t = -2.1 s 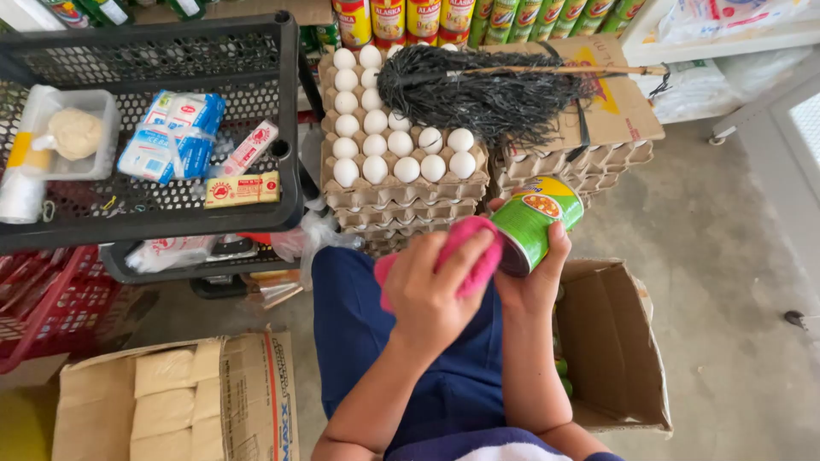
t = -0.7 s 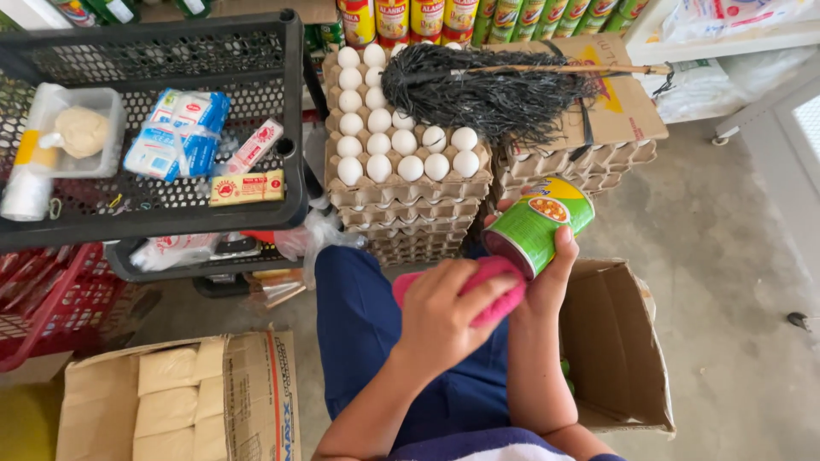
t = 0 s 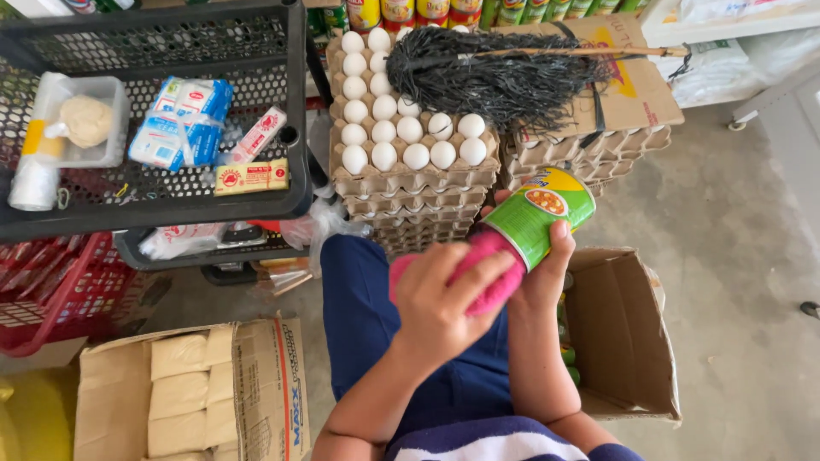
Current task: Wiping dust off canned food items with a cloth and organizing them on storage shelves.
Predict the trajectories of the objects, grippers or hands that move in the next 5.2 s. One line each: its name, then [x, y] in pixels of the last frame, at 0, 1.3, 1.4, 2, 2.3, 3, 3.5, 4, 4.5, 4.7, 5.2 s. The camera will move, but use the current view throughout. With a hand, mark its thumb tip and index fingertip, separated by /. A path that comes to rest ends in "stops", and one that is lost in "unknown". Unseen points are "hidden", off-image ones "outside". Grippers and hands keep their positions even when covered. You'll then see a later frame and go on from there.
pink cloth: [477, 274] [476, 284] [476, 292] [453, 260] [464, 286] [485, 279] [480, 299] [475, 241] [470, 268] [435, 241] [451, 250]
green and yellow food can: [538, 218] [535, 222] [535, 228] [532, 231] [535, 233] [532, 226] [532, 231] [522, 246] [495, 234] [494, 246] [504, 249]
left hand: [507, 279]/[507, 256] [500, 303]/[509, 280] [504, 297]/[500, 281] [478, 268]/[475, 241] [488, 292]/[485, 275] [512, 297]/[520, 273] [506, 303]/[504, 288] [496, 261]/[518, 230] [473, 293]/[507, 261] [447, 261]/[460, 228] [467, 271]/[489, 242]
right hand: [564, 225]/[528, 187] [564, 228]/[527, 187] [561, 232]/[526, 193] [556, 237]/[520, 199] [563, 235]/[525, 197] [562, 228]/[515, 201] [541, 240]/[525, 202] [485, 233]/[516, 206] [477, 237]/[498, 200] [475, 251]/[493, 208] [472, 257]/[488, 211]

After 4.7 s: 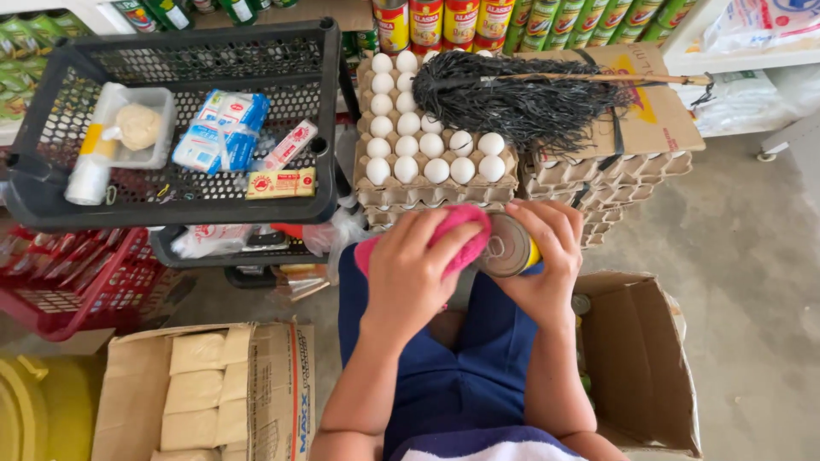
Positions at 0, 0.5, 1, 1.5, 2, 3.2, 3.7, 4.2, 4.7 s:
pink cloth: [451, 238] [466, 248] [479, 257] [465, 260] [465, 268] [297, 192] [273, 187] stops
green and yellow food can: [510, 245] [520, 248] [515, 234] [510, 237] [513, 239] [491, 218] [378, 141] outside outside
left hand: [461, 257]/[475, 224] [482, 268]/[504, 238] [486, 278]/[508, 246] [474, 283]/[490, 259] [482, 292]/[484, 241] [282, 138]/[262, 108] [388, 201]/[331, 111] outside outside
right hand: [491, 250]/[510, 206] [488, 256]/[504, 209] [495, 242]/[514, 200] [499, 248]/[509, 201] [497, 251]/[510, 202] [475, 228]/[500, 186] [355, 156]/[389, 103] outside outside

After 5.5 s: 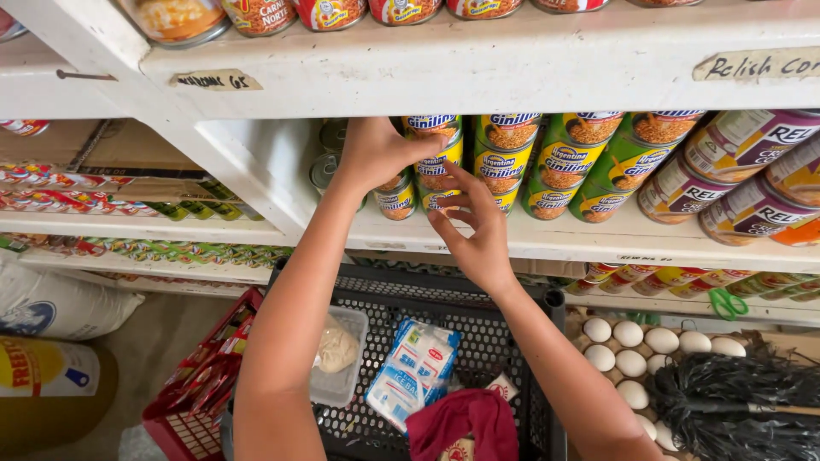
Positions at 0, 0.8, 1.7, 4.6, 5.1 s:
pink cloth: [464, 426] [464, 426] [464, 426] hidden outside
left hand: [443, 144]/[426, 96] [440, 144]/[429, 99] [372, 205]/[318, 166] unknown
right hand: [432, 215]/[447, 164] [430, 216]/[445, 165] [474, 275]/[481, 247] outside outside

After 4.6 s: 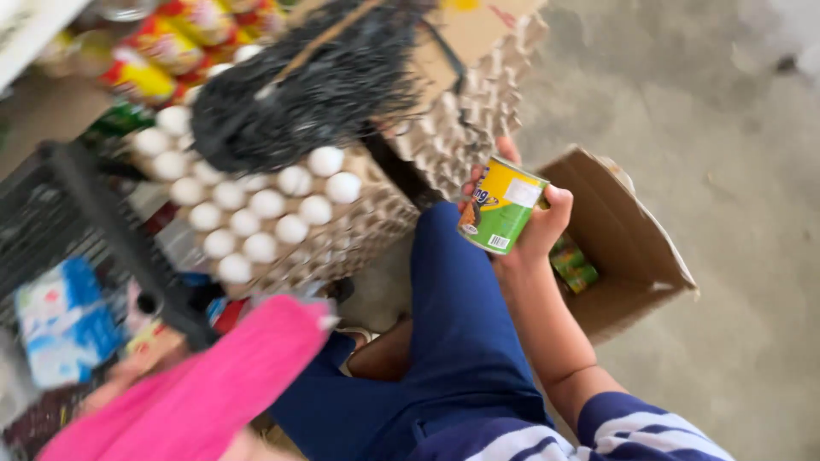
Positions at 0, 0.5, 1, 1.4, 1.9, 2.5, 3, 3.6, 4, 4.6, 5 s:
pink cloth: hidden [195, 441] outside outside [247, 456] outside [185, 460] outside outside outside outside
green and yellow food can: [501, 206] [282, 340] [258, 385] [275, 370] [290, 355] [277, 359] [266, 337] [266, 356] [268, 360] [254, 339] [255, 331]
right hand: [548, 199]/[503, 149] [276, 344]/[272, 285] [260, 373]/[235, 332] [287, 345]/[249, 313] [298, 312]/[260, 299] [276, 343]/[249, 318] [278, 336]/[254, 309] [269, 350]/[250, 316] [267, 352]/[247, 318] [255, 362]/[241, 315] [277, 340]/[257, 306]

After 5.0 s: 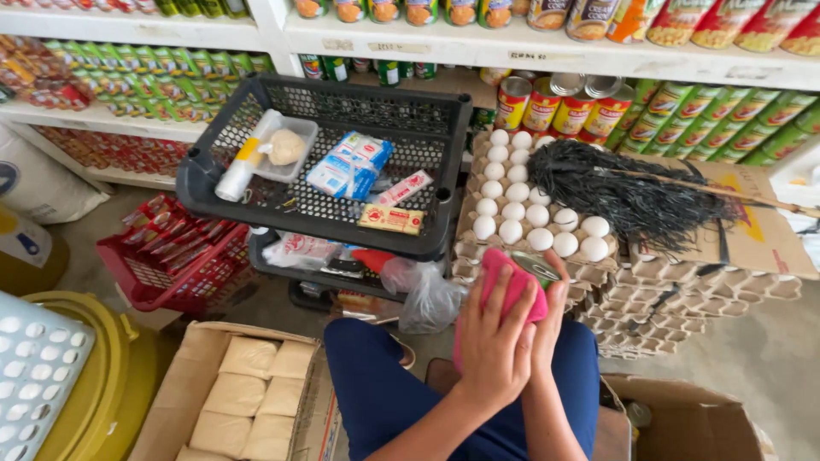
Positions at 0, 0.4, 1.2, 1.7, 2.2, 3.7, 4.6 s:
pink cloth: [507, 292] [504, 291] [480, 315] [477, 323] [484, 312] stops
green and yellow food can: [536, 274] [541, 283] [513, 303] [508, 305] [521, 308] [512, 299] [534, 286]
left hand: [523, 316]/[518, 272] [516, 305]/[513, 264] [478, 271]/[488, 244] [478, 278]/[486, 255] [490, 291]/[493, 257] [477, 270]/[488, 244] [497, 303]/[490, 291]
right hand: [558, 289]/[543, 264] [555, 289]/[541, 264] [549, 284]/[528, 261] [539, 290]/[519, 268] [555, 295]/[524, 273] [515, 291]/[515, 262] [562, 277]/[519, 266]

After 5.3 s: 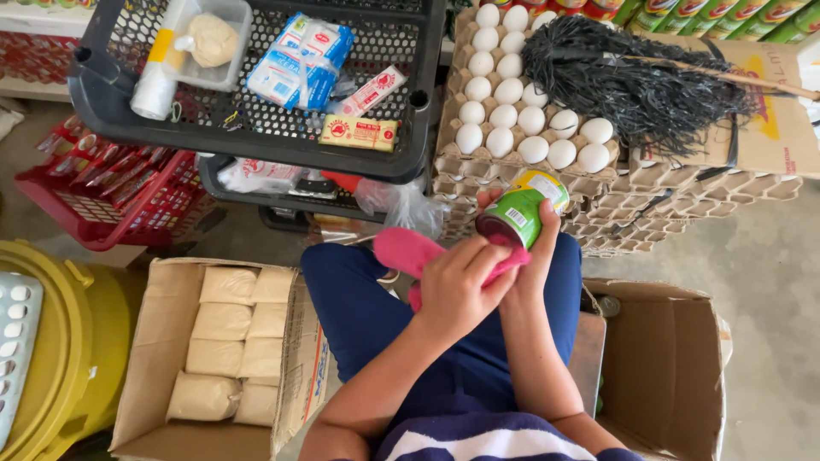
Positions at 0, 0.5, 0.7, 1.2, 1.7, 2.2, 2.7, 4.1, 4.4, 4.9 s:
pink cloth: [436, 259] [446, 258] [450, 255] [459, 262] [466, 277] [470, 270] [431, 268] [463, 250] [431, 248] [439, 244]
green and yellow food can: [523, 211] [528, 218] [531, 214] [526, 218] [523, 218] [528, 219] [516, 225] [498, 240] [498, 235] [491, 243]
left hand: [509, 257]/[498, 247] [500, 248]/[482, 244] [500, 241]/[480, 242] [513, 263]/[503, 255] [497, 263]/[490, 254] [490, 251]/[479, 239] [437, 227]/[429, 218] [473, 256]/[475, 237] [491, 265]/[497, 242] [478, 252]/[478, 229]
right hand: [550, 202]/[503, 193] [550, 206]/[511, 195] [553, 210]/[519, 193] [548, 212]/[510, 200] [540, 212]/[510, 199] [556, 209]/[510, 199] [497, 230]/[525, 191] [483, 249]/[504, 208] [487, 250]/[496, 210] [472, 258]/[488, 214]

